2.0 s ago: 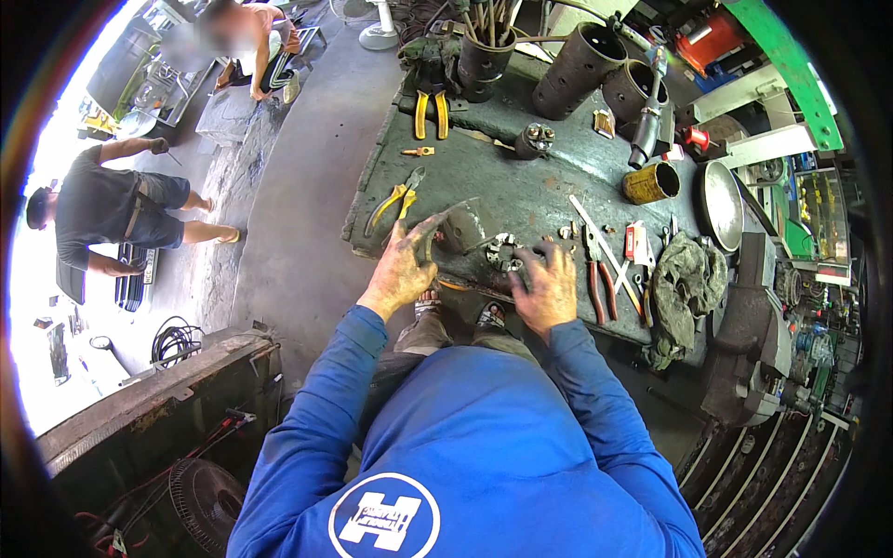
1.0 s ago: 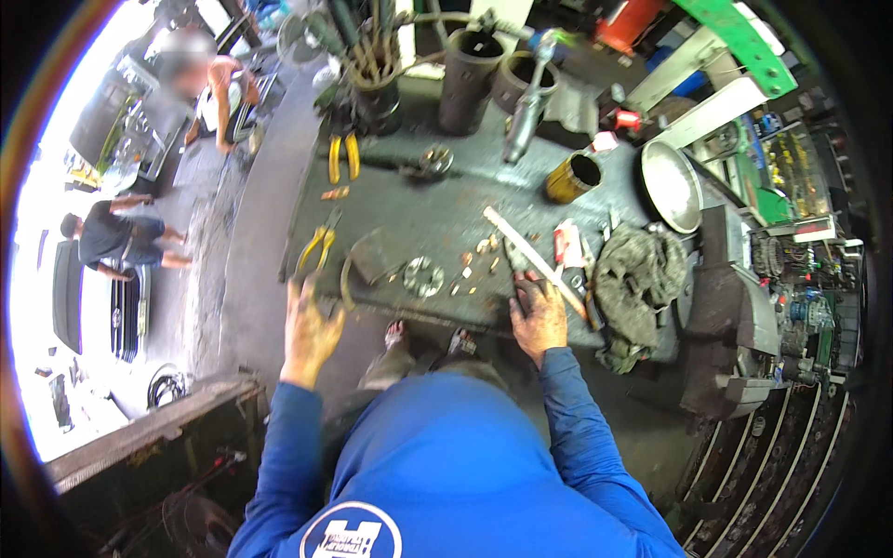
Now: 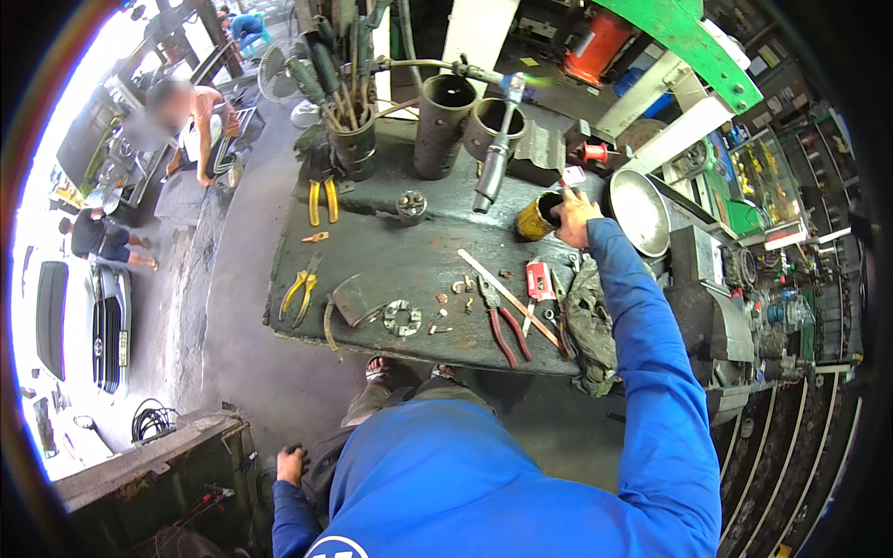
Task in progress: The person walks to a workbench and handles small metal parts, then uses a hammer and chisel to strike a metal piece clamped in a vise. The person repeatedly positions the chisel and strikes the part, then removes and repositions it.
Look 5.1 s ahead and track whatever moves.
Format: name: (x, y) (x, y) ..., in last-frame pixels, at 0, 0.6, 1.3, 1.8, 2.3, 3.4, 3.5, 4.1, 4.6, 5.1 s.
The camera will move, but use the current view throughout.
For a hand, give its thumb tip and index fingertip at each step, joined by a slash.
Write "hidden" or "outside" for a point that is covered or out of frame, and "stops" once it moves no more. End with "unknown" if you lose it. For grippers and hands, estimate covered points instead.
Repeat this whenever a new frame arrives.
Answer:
dirty grey-green rag: (589, 324) (589, 324) (589, 324) (589, 324) (589, 324) (589, 324) (589, 324) (612, 301) (655, 310) (653, 322)
left hand: (301, 450)/(301, 443) (308, 450)/(307, 444) (303, 447)/(302, 441) (287, 377)/(281, 364) (270, 415)/(267, 407) (276, 418)/(278, 413) (278, 417)/(279, 413) (415, 410)/(401, 388) (644, 298)/(646, 308) (636, 303)/(627, 310)
right hand: (561, 236)/(551, 215) (555, 242)/(553, 216) (568, 231)/(565, 186) (384, 364)/(388, 322) (379, 361)/(390, 332) (522, 291)/(552, 253) (533, 266)/(564, 226) (594, 303)/(613, 285) (641, 333)/(638, 327) (634, 330)/(643, 326)

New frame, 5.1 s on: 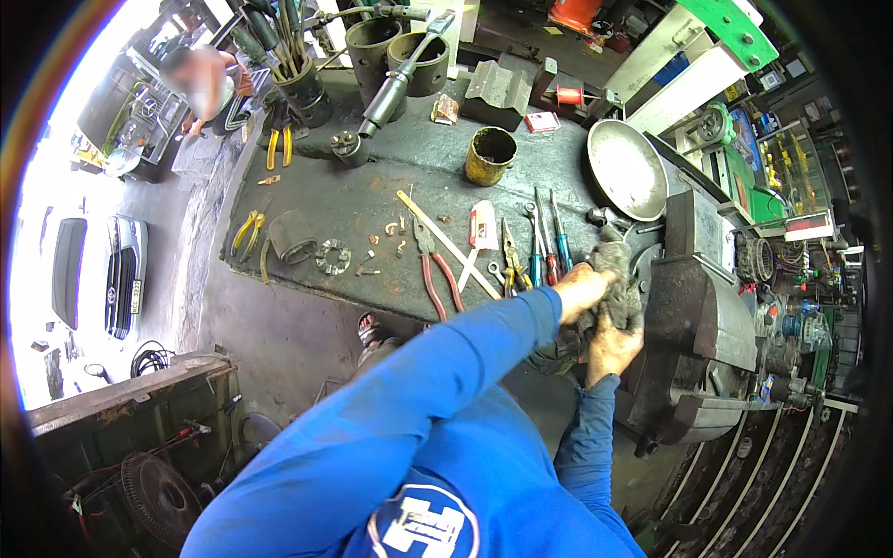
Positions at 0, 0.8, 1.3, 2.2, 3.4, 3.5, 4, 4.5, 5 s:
dirty grey-green rag: (614, 290) (576, 285) stops
large soldering iron with dark handle: (392, 89) (392, 89) (392, 89) (392, 89) (554, 157) (532, 153) (529, 148) (574, 252) (489, 275)
flat silver tweezers: (466, 271) (471, 259) (455, 249) (257, 366) (243, 343) (248, 347) (256, 371) (181, 294) (299, 197)
long orange hacksaw blade: (448, 244) (444, 236) (480, 211) (460, 216) stops
small red and white box: (483, 226) (483, 226) (508, 216) stops
left hand: (609, 270)/(601, 279) (461, 285)/(452, 271) (460, 276)/(448, 276) (255, 382)/(245, 376) (237, 352)/(237, 351) (241, 356)/(242, 355) (248, 379)/(248, 378) (180, 313)/(181, 313) (266, 180)/(279, 188)
right hand: (604, 303)/(619, 301) (489, 281)/(495, 276) (493, 270)/(508, 267) (341, 22)/(350, 15) (575, 192)/(613, 189) (552, 179)/(582, 171) (543, 167)/(571, 160) (572, 302)/(575, 294) (453, 318)/(480, 317)

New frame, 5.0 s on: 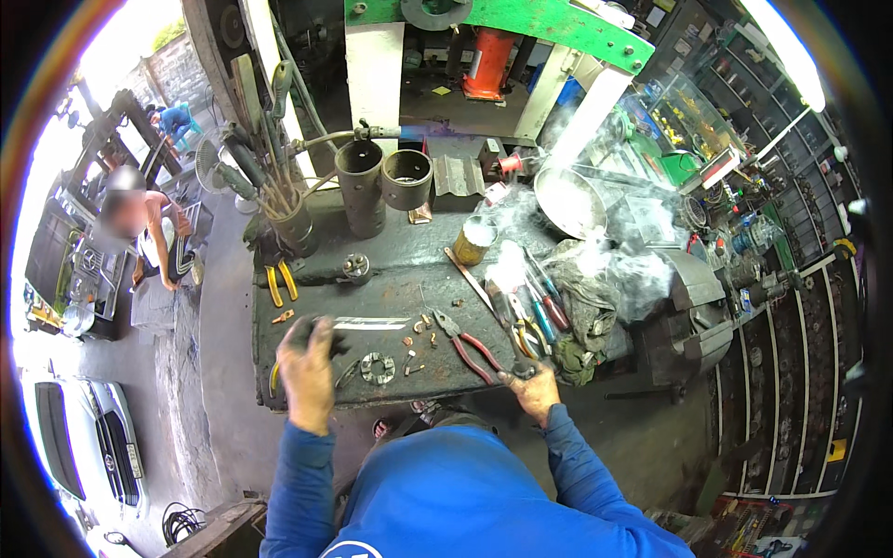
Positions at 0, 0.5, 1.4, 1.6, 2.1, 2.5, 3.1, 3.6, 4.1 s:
large soldering iron with dark handle: (511, 332) (498, 341) (498, 345) (498, 344) (497, 342) (504, 330) (496, 223) (582, 293) (585, 339)
flat silver tweezers: (363, 324) (429, 301) (435, 299) (429, 293) (433, 287) (412, 279) (368, 339) hidden hidden
left hand: (321, 317)/(328, 322) (397, 289)/(401, 297) (403, 280)/(405, 294) (401, 278)/(401, 290) (404, 271)/(406, 284) (379, 267)/(383, 279) (333, 342)/(342, 350) (417, 249)/(408, 255) (475, 212)/(467, 210)
right hand: (497, 377)/(512, 368) (491, 389)/(501, 385) (493, 388)/(503, 386) (494, 388)/(502, 385) (492, 387)/(501, 384) (498, 382)/(505, 376) (511, 218)/(517, 210) (590, 323)/(604, 319) (588, 374)/(587, 382)

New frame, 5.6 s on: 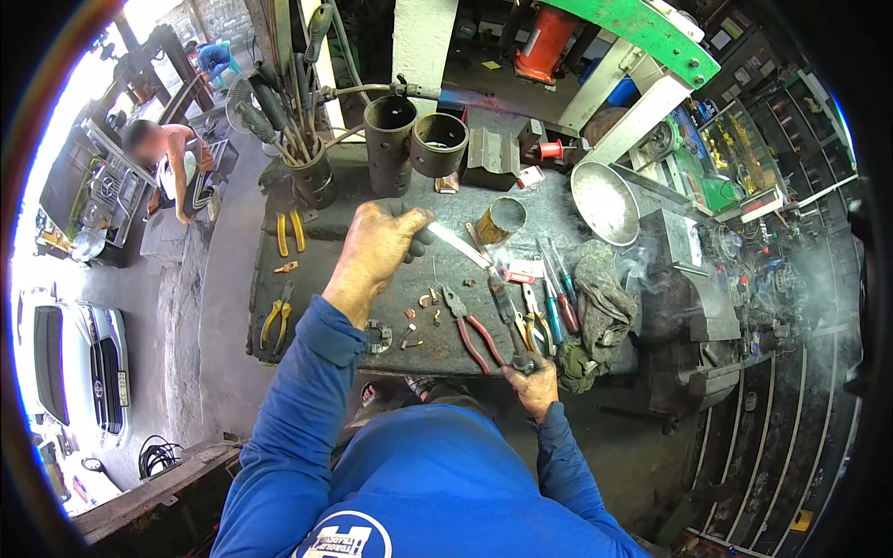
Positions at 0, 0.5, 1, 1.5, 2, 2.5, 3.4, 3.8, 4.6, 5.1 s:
large soldering iron with dark handle: (511, 321) (507, 322) (507, 323) (508, 240) (453, 165) (449, 148) stops
flat silver tweezers: (452, 241) (455, 244) (440, 228) (209, 332) (283, 472) (280, 472) (298, 494) (306, 503) (302, 458) (301, 459)
left hand: (428, 215)/(426, 229) (433, 216)/(429, 226) (408, 199)/(410, 209) (198, 354)/(204, 353) (270, 475)/(274, 475) (273, 480)/(273, 479) (288, 498)/(292, 496) (303, 511)/(306, 509) (300, 462)/(306, 464) (300, 461)/(307, 463)
right hand: (505, 368)/(512, 368) (500, 371)/(507, 367) (499, 372)/(506, 368) (497, 288)/(498, 291) (440, 171)/(438, 187) (446, 164)/(476, 143) (336, 96)/(338, 91) (346, 91)/(354, 89) (396, 361)/(396, 347) (380, 368)/(382, 353)

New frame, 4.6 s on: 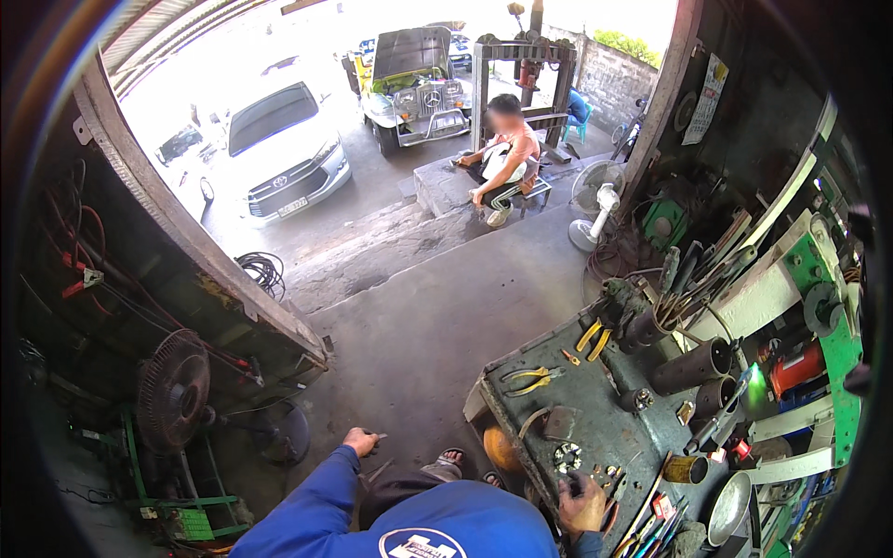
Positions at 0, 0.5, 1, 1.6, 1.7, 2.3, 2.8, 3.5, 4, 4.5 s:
flat silver tweezers: (380, 437) (376, 435) (382, 404) (476, 356) (494, 378) (629, 503) (391, 403) (334, 388) (335, 417) (336, 446)
left hand: (375, 437)/(376, 442) (374, 435)/(375, 442) (374, 410)/(376, 410) (450, 362)/(456, 360) (472, 370)/(476, 372) (619, 490)/(616, 484) (369, 414)/(374, 413) (333, 389)/(329, 392) (328, 500)/(330, 500) (335, 446)/(337, 450)
right hand: (564, 484)/(572, 477) (553, 478)/(562, 471) (540, 488)/(550, 482) (543, 505)/(552, 501) (544, 509)/(553, 505) (604, 556)/(608, 552) (605, 503)/(607, 496) (706, 333)/(721, 325) (701, 322)/(719, 306) (708, 310)/(722, 304)

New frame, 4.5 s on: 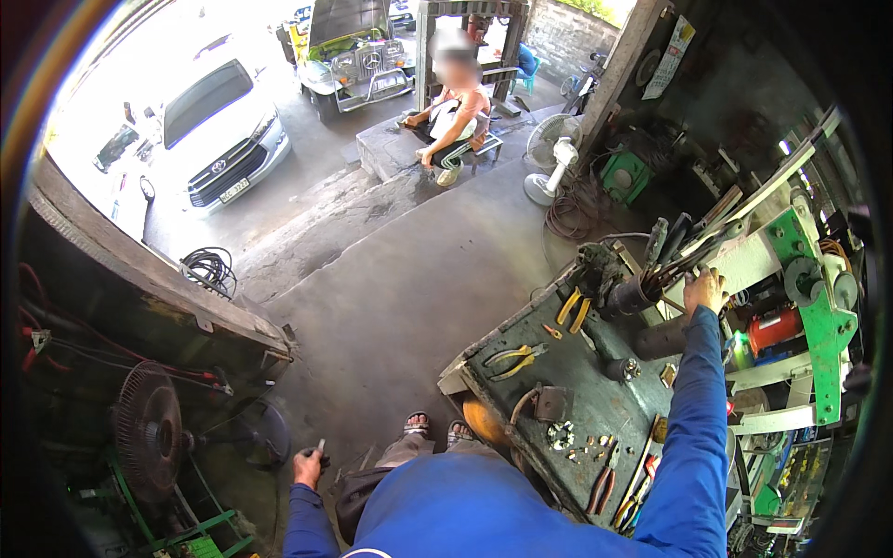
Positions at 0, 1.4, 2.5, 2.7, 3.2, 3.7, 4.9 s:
flat silver tweezers: (320, 448) (339, 477) stops
left hand: (319, 448)/(322, 451) (329, 485)/(328, 489) (328, 480)/(330, 484) stops

